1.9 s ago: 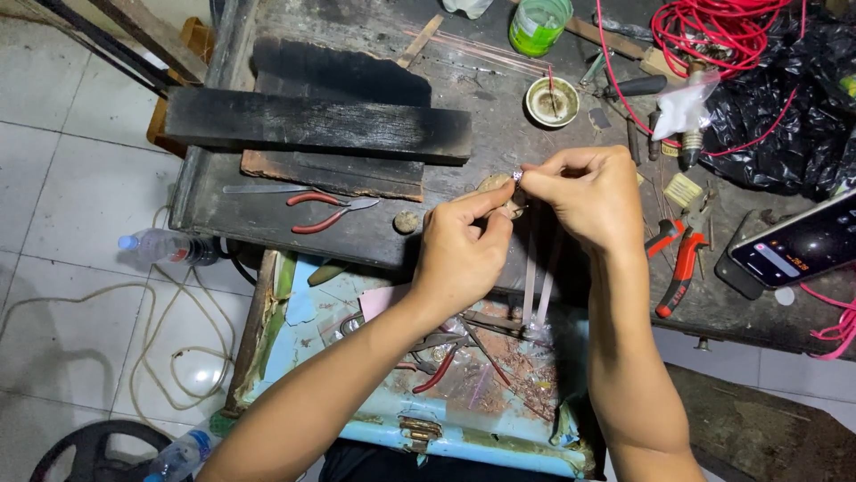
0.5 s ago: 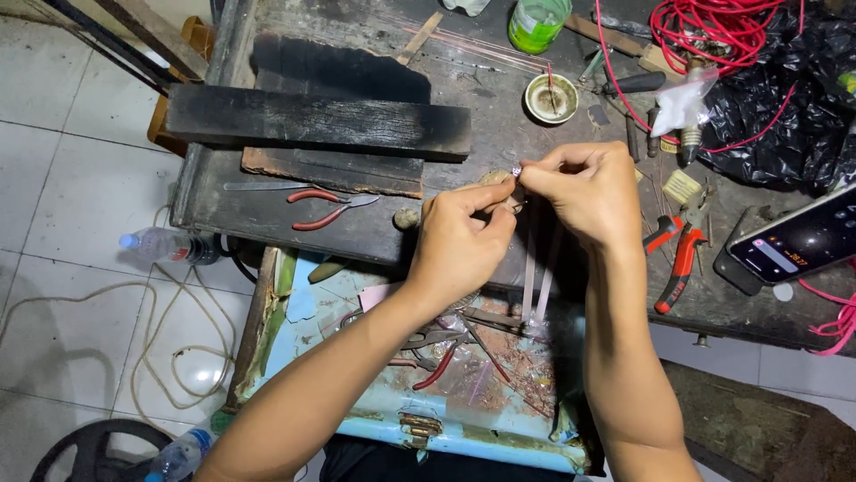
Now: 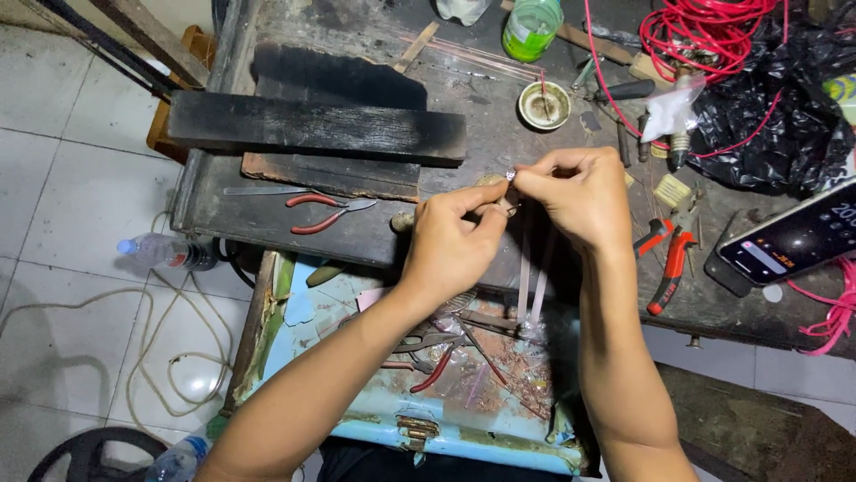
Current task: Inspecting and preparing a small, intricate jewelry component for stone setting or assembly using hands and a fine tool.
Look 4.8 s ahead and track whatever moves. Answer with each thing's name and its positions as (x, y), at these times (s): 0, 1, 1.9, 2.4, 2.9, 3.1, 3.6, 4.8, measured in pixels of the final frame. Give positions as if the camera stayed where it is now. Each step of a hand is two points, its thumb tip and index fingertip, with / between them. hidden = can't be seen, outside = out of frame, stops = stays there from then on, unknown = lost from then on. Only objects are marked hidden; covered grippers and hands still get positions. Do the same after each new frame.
small silver filigree jewelry piece: (510, 175) (551, 209) (551, 218) (541, 211) (525, 172) (516, 179) (513, 182) (509, 184)
thin metal needle file: hidden (530, 210) (532, 197) (533, 191) (498, 187) (499, 192) (502, 197) hidden
left hand: (499, 210)/(505, 184) (543, 223)/(546, 202) (528, 221)/(560, 216) (524, 207)/(544, 188) (486, 194)/(499, 164) (492, 207)/(501, 179) (497, 208)/(506, 180) (499, 207)/(504, 187)
right hand: (512, 169)/(519, 172) (559, 223)/(563, 203) (539, 239)/(569, 209) (532, 238)/(560, 210) (512, 186)/(532, 157) (505, 192)/(525, 163) (524, 184)/(523, 172) (521, 172)/(528, 179)

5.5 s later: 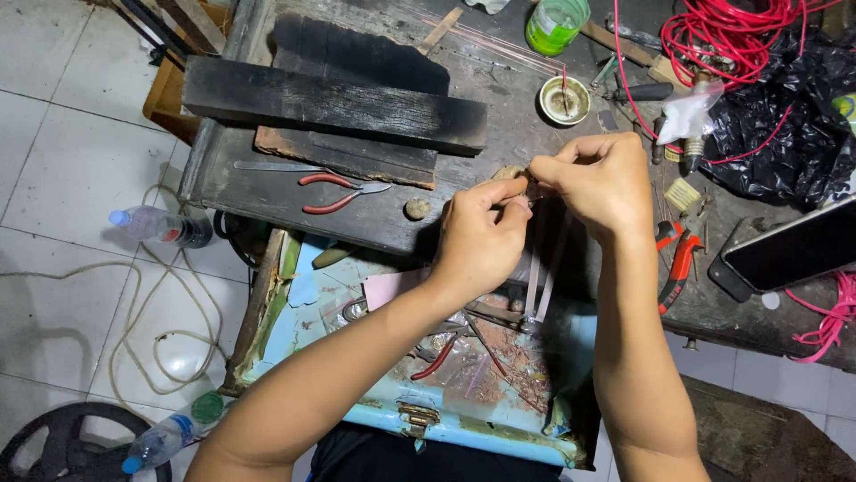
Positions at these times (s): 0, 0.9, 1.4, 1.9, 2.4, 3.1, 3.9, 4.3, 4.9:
left hand: (517, 198)/(525, 183) (522, 199)/(530, 185) (527, 202)/(530, 184) (530, 204)/(530, 184) (526, 201)/(529, 177) (526, 203)/(530, 178) (539, 203)/(546, 178) (541, 207)/(549, 181) (531, 206)/(539, 177)
right hand: (540, 163)/(548, 171) (538, 160)/(547, 168) (538, 161)/(548, 168) (539, 164)/(549, 175) (549, 174)/(541, 168) stops

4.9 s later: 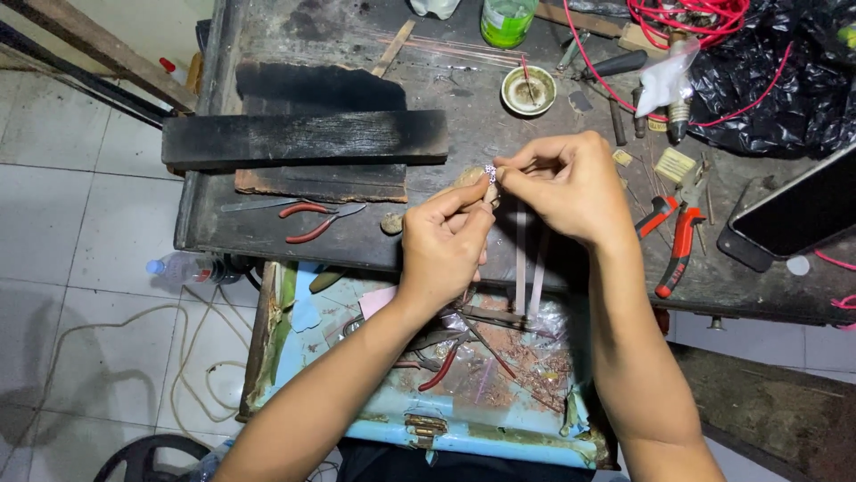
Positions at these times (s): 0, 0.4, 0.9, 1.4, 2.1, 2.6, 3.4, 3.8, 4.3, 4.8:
thin metal needle file: (484, 199) (484, 200) (486, 199) (483, 197) (476, 187) stops
left hand: (485, 209)/(491, 179) (488, 207)/(494, 176) (493, 210)/(498, 181) (490, 208)/(493, 178) (469, 198)/(480, 173) (462, 202)/(477, 179) (458, 196)/(474, 178) (457, 193)/(476, 177) (459, 195)/(475, 182) (464, 195)/(483, 180)

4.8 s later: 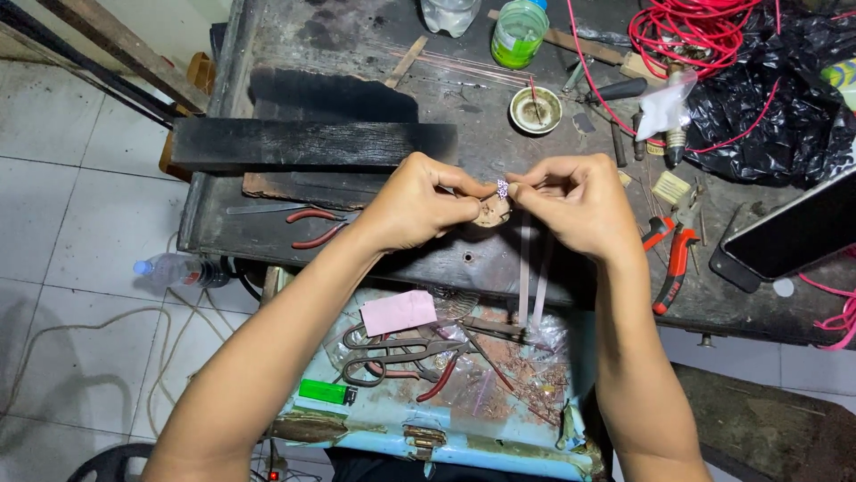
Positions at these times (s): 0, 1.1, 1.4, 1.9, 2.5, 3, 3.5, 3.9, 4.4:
small silver filigree jewelry piece: (502, 189) (501, 189) (502, 188) (503, 189) (503, 188) (502, 189) (528, 234) (553, 272) (555, 278)
thin metal needle file: (487, 198) (489, 199) (490, 200) (493, 201) hidden hidden (502, 201) (520, 231) (527, 233)
left hand: (474, 207)/(493, 193) (484, 210)/(500, 193) (485, 212)/(499, 196) (486, 213)/(500, 198) (501, 214)/(505, 189) (494, 216)/(504, 195) (520, 244)/(518, 218) (547, 279)/(539, 262) (533, 286)/(539, 252)
right hand: (520, 192)/(514, 188) (516, 193)/(513, 188) (518, 195)/(516, 189) (517, 192)/(514, 186) (513, 192)/(513, 186) (517, 193)/(513, 185) (537, 231)/(536, 228) (575, 262)/(555, 255) (567, 290)/(559, 256)

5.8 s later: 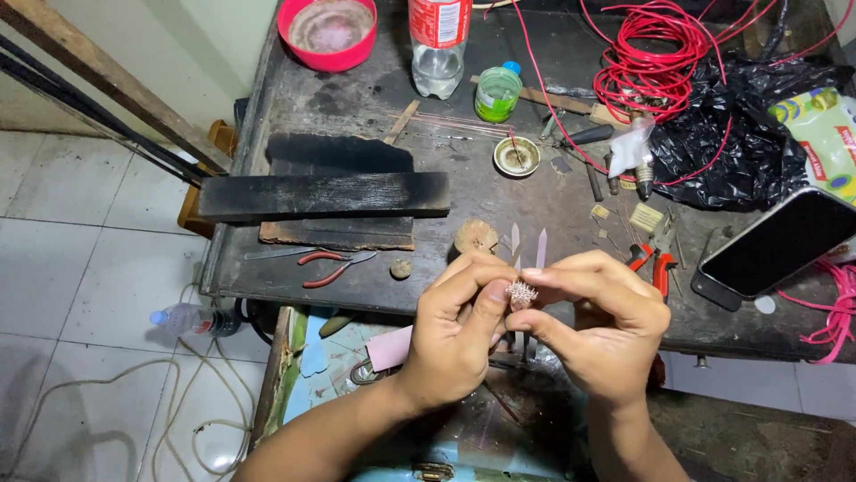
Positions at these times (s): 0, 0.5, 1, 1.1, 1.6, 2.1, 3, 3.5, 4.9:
small silver filigree jewelry piece: (520, 295) (517, 295) (504, 263) (495, 238) (465, 220) (461, 227) stops
thin metal needle file: hidden hidden (479, 245) (472, 241) (448, 231) stops
left hand: (504, 287)/(523, 290) (501, 282)/(521, 284) (467, 250)/(485, 219) (442, 240)/(447, 195) (441, 242)/(453, 216) (439, 243)/(457, 224) (434, 243)/(455, 229) stops
right hand: (510, 314)/(535, 272) (501, 312)/(529, 277) (487, 273)/(510, 255) (481, 245)/(496, 224) (454, 227)/(469, 211) (465, 236)/(467, 216) (470, 227)/(474, 219) (467, 225)/(474, 233) (466, 226)/(471, 236)

